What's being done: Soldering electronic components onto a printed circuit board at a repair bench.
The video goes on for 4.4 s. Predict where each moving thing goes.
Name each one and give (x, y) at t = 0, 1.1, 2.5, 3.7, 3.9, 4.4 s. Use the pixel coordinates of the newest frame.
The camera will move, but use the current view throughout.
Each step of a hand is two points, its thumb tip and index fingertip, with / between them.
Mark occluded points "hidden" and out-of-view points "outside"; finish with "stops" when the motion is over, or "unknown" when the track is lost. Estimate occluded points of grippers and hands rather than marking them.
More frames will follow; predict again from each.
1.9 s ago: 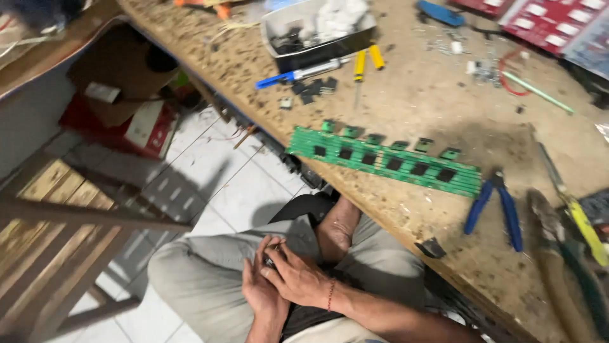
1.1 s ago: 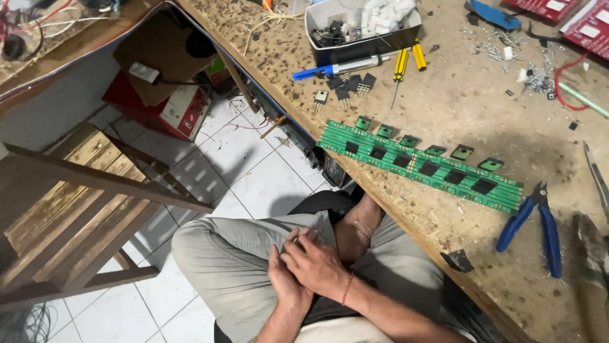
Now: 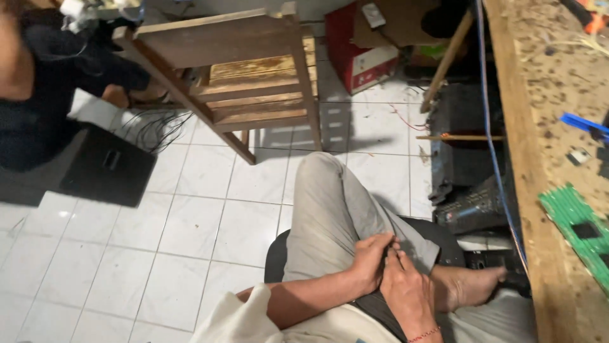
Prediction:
long green circuit board with transistors: (582, 233) (582, 233) (604, 294) outside stops
left hand: (392, 235)/(396, 241) (597, 66)/(572, 68) outside (444, 217)/(453, 199) (582, 243)/outside (581, 219)/outside
right hand: (390, 267)/(391, 248) (407, 283)/(406, 273) outside outside outside outside

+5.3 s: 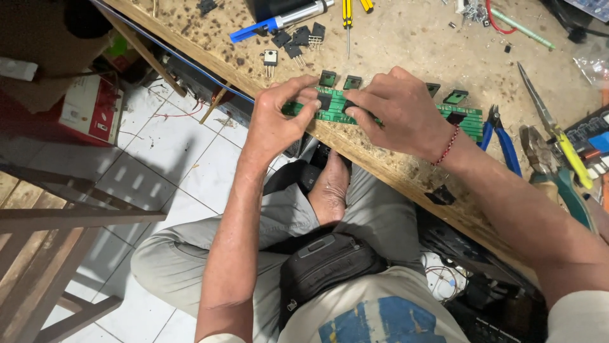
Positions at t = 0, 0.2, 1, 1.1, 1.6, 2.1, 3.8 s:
long green circuit board with transistors: (381, 111) (380, 112) (387, 113) (387, 112) (384, 115) (379, 117) (310, 113)
left hand: (316, 104)/(321, 81) (316, 104)/(322, 79) (317, 106)/(319, 77) (317, 100)/(319, 77) (316, 98)/(320, 79) (320, 97)/(322, 75) (346, 195)/(348, 187)
right hand: (353, 107)/(341, 99) (352, 106)/(343, 98) (397, 103)/(391, 91) (419, 112)/(417, 94) (474, 166)/(477, 149) (462, 175)/(466, 162) outside

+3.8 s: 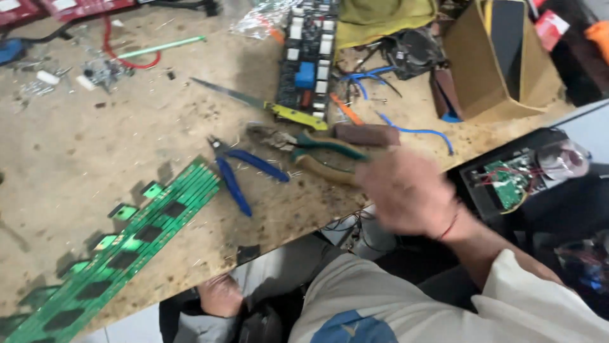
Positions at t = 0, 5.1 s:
left hand: (231, 269)/(223, 263) outside

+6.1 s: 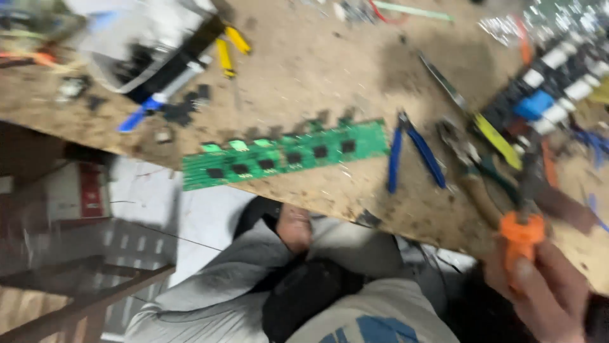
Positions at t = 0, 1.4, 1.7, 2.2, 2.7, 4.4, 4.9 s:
orange-handled soldering iron: (522, 231) (431, 244) (443, 215) (431, 224) (432, 219) hidden hidden
thin solder wire: hidden (388, 257) (386, 249) (337, 195) (336, 187) (316, 231) (321, 230)
left hand: (284, 181)/(285, 181) (401, 268)/(396, 246) (375, 256)/(384, 246) (332, 202)/(334, 198) (330, 195)/(334, 190) (311, 235)/(315, 231) (315, 233)/(319, 231)
right hand: (518, 261)/(509, 272) (400, 257)/(401, 255) (401, 239)/(406, 234) (452, 259)/(454, 227) (447, 250)/(452, 225) (397, 178)/(418, 188) (415, 185)/(434, 194)

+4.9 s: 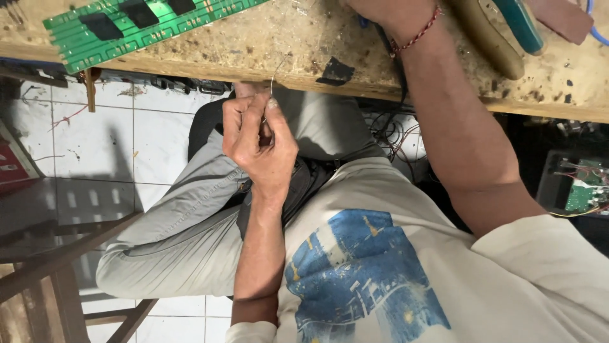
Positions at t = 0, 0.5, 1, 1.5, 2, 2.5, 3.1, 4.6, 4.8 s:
orange-handled soldering iron: hidden hidden hidden (408, 62) (402, 59) (406, 48) (396, 39) (400, 42) (396, 46)
thin solder wire: (271, 93) (270, 91) (272, 70) (278, 20) (276, 10) (277, 9) (276, 8) (278, 12) (282, 19)
left hand: (265, 99)/(269, 94) (264, 98)/(268, 94) (266, 82)/(270, 69) (271, 35)/(272, 28) (276, 32)/(271, 23) (274, 31)/(271, 21) (274, 26)/(270, 20) (275, 32)/(277, 22) (280, 43)/(281, 30)

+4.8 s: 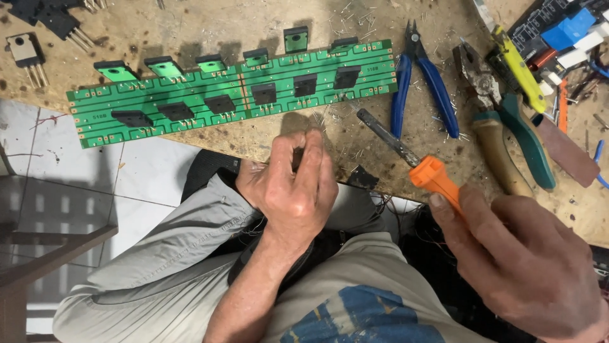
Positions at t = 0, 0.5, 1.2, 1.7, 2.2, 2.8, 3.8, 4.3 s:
orange-handled soldering iron: (427, 172) (418, 180) (414, 183) (417, 183) (447, 184) (508, 129) (454, 119) (411, 189)
thin solder wire: (320, 125) (320, 125) (321, 123) (320, 123) (318, 123) hidden (74, 145) (247, 180)
left hand: (313, 146)/(316, 134) (310, 136)/(318, 132) (310, 133)/(319, 133) (310, 142)/(314, 133) (312, 140)/(312, 133) (205, 178)/(205, 167) (87, 159)/(82, 144) (234, 189)/(232, 174)
right hand: (454, 230)/(440, 208) (429, 234)/(427, 211) (416, 229)/(435, 218) (419, 229)/(434, 215) (466, 263)/(456, 225) (481, 169)/(505, 136) (447, 159)/(436, 172) (429, 231)/(442, 196)

